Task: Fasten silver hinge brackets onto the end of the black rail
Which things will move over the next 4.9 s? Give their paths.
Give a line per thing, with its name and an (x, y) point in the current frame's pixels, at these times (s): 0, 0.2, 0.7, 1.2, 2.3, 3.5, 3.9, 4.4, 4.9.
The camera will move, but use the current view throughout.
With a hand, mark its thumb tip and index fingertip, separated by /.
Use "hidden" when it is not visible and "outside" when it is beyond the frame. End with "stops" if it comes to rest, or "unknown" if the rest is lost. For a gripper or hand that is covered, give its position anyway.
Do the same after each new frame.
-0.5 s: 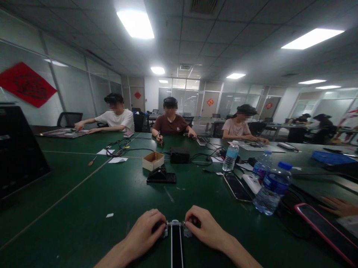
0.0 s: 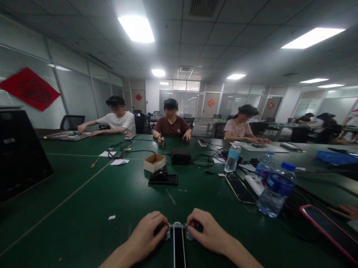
black rail with white frame: (179, 248) (179, 248) (179, 245) (179, 242) (179, 242) (181, 252) (180, 245) (179, 241) (178, 241)
right hand: (191, 227)/(188, 228) (190, 226)/(188, 227) (191, 226)/(188, 228) (207, 201)/(205, 199) unknown

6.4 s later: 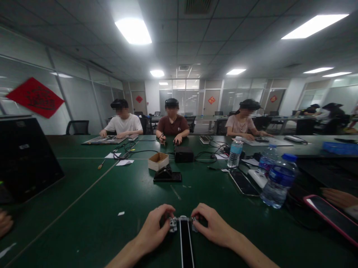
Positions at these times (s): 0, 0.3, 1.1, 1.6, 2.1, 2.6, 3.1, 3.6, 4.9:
black rail with white frame: (186, 243) (186, 243) (184, 238) (197, 231) (223, 180) (220, 175) stops
silver hinge bracket: (173, 224) (173, 224) (173, 225) (179, 216) (211, 175) stops
left hand: (168, 220)/(175, 213) (167, 220)/(175, 212) (169, 222)/(176, 217) (167, 219)/(173, 217) (167, 221)/(174, 219) (167, 223)/(174, 221) stops
right hand: (196, 222)/(192, 221) (196, 222)/(193, 220) (194, 222)/(196, 224) (192, 224)/(191, 214) (218, 179)/(214, 170) (218, 175)/(212, 170) stops

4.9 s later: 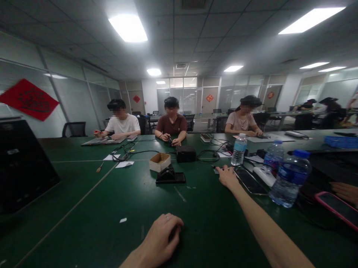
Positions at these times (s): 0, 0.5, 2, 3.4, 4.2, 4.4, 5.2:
right hand: (221, 173)/(216, 168) (221, 176)/(217, 165) (216, 172)/(224, 170) (218, 173)/(223, 173) (221, 179)/(225, 178) stops

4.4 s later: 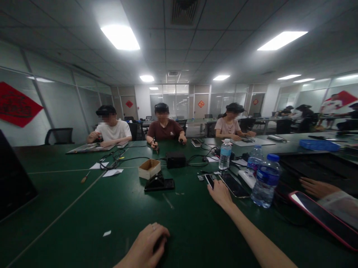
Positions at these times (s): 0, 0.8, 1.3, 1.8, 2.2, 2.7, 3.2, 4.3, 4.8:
right hand: (209, 185)/(213, 183) (210, 185)/(213, 185) (209, 185)/(212, 187) (208, 186)/(211, 188) (212, 185)/(212, 181) (212, 184)/(214, 179) (215, 182)/(215, 185) (218, 182)/(217, 185) (214, 183)/(214, 184)

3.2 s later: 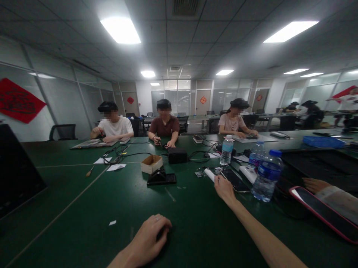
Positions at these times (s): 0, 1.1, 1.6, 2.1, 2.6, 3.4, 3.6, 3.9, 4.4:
black rail with white frame: (214, 179) (216, 177) (213, 178) (177, 212) (171, 235) (172, 240) stops
left hand: (164, 231)/(171, 231) (164, 231)/(171, 232) (164, 229)/(171, 228) (161, 213)/(159, 219) (161, 216)/(163, 220) (163, 219)/(167, 221) stops
right hand: (216, 176)/(216, 180) (219, 176)/(218, 179) (215, 177)/(214, 178) (178, 214)/(178, 212) (173, 228)/(180, 231) (205, 177)/(213, 170) (204, 178)/(210, 171) (212, 175)/(212, 168) (200, 173)/(207, 168)

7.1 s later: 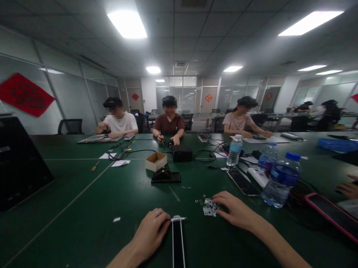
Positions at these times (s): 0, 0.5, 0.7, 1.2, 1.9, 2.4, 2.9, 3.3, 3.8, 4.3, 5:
silver hinge bracket: (208, 211) (206, 209) (210, 199) (226, 199) hidden hidden hidden hidden (229, 202) stops
silver hinge bracket: (211, 204) (209, 204) (212, 195) (228, 195) hidden hidden hidden hidden (230, 196) stops
right hand: (217, 211)/(211, 205) (208, 205)/(206, 205) (213, 195)/(210, 196) (227, 195)/(226, 194) (220, 203)/(216, 204) (222, 202)/(219, 202) (223, 202)/(220, 203) (221, 197)/(221, 200) (191, 216)/(188, 218) (192, 222)/(187, 220) (191, 226)/(188, 221)

